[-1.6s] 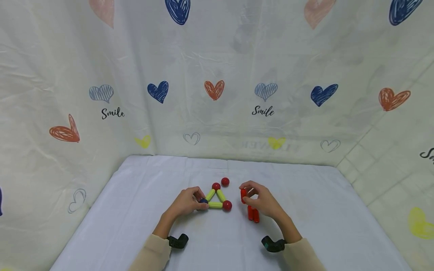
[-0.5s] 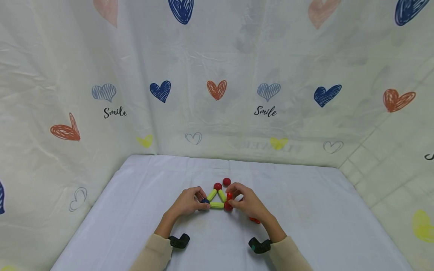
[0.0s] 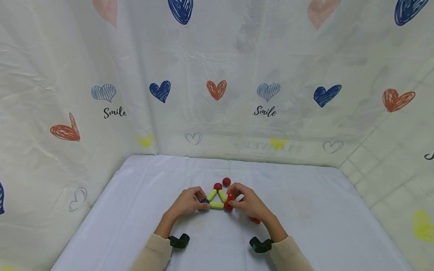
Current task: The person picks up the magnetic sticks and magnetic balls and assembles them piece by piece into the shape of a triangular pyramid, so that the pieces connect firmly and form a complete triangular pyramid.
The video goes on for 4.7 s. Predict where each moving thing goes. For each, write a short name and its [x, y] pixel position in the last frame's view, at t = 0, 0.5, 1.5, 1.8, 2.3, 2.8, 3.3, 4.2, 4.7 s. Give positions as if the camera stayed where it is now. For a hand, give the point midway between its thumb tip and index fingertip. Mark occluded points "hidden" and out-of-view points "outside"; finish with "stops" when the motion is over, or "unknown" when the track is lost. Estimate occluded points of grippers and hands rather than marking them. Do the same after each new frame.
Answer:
red magnetic stick: [231, 199] [230, 200] [225, 212] [222, 212] [220, 211] [220, 211] [221, 212] [216, 211] [211, 210]
red magnetic stick: [258, 221] [258, 221] [262, 210] [262, 210] [255, 195] [239, 192] [236, 193] [234, 197] [234, 200]
left hand: [213, 204] [213, 204] [215, 202] [217, 198] stops
right hand: [233, 199] [243, 197] [265, 206] [264, 208] [258, 192] [243, 190] [239, 192] [239, 200] [239, 205]

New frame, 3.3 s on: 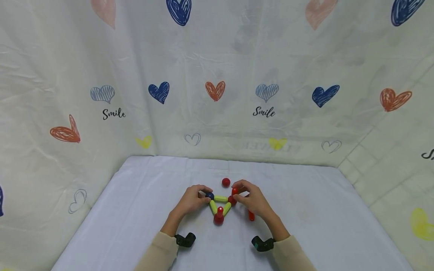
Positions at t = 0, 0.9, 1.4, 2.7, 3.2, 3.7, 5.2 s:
red magnetic stick: [220, 212] [215, 211] [211, 210] [209, 204] stops
red magnetic stick: [235, 193] [233, 197] [234, 200] [235, 208] stops
red magnetic stick: [252, 215] [252, 215] [252, 215] [252, 213] [251, 207] [246, 198] [226, 188]
left hand: [217, 197] [216, 195] [214, 197] [221, 208] stops
right hand: [238, 192] [238, 200] [238, 205] [254, 210] [253, 204] [250, 195] [231, 187]

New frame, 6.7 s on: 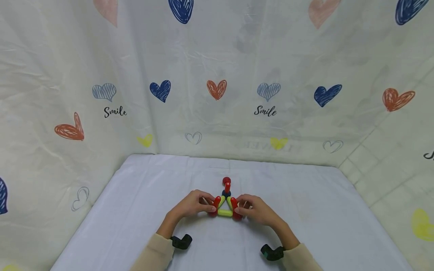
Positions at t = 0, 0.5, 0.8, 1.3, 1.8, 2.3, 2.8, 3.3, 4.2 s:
red magnetic stick: [216, 202] [218, 203] [218, 203] [219, 202] [216, 200] [215, 198] [214, 196] [215, 193] [216, 191]
red magnetic stick: [235, 204] [233, 204] [233, 204] [233, 204] [228, 209] [224, 211] [219, 209] [217, 207] [212, 204]
red magnetic stick: [227, 187] [227, 188] [227, 188] [227, 187] [232, 192] [234, 195] [230, 198] [227, 199] [226, 200]
left hand: [222, 207] [223, 208] [223, 207] [224, 208] [217, 205] [216, 201] [215, 197] [215, 195] [217, 203]
right hand: [240, 208] [239, 209] [238, 209] [239, 209] [238, 216] [240, 197] [233, 200] [231, 201] [235, 207]

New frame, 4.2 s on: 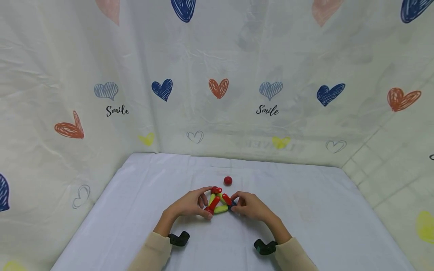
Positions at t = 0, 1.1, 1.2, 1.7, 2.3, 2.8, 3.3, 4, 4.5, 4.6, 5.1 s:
red magnetic ball: [228, 181] [227, 181] [228, 182] [230, 184] [231, 183] [225, 184] [221, 187] stops
right hand: [236, 206] [232, 181] [232, 182] [234, 185] [235, 184] [229, 184] [224, 187] [222, 189] [224, 191] stops

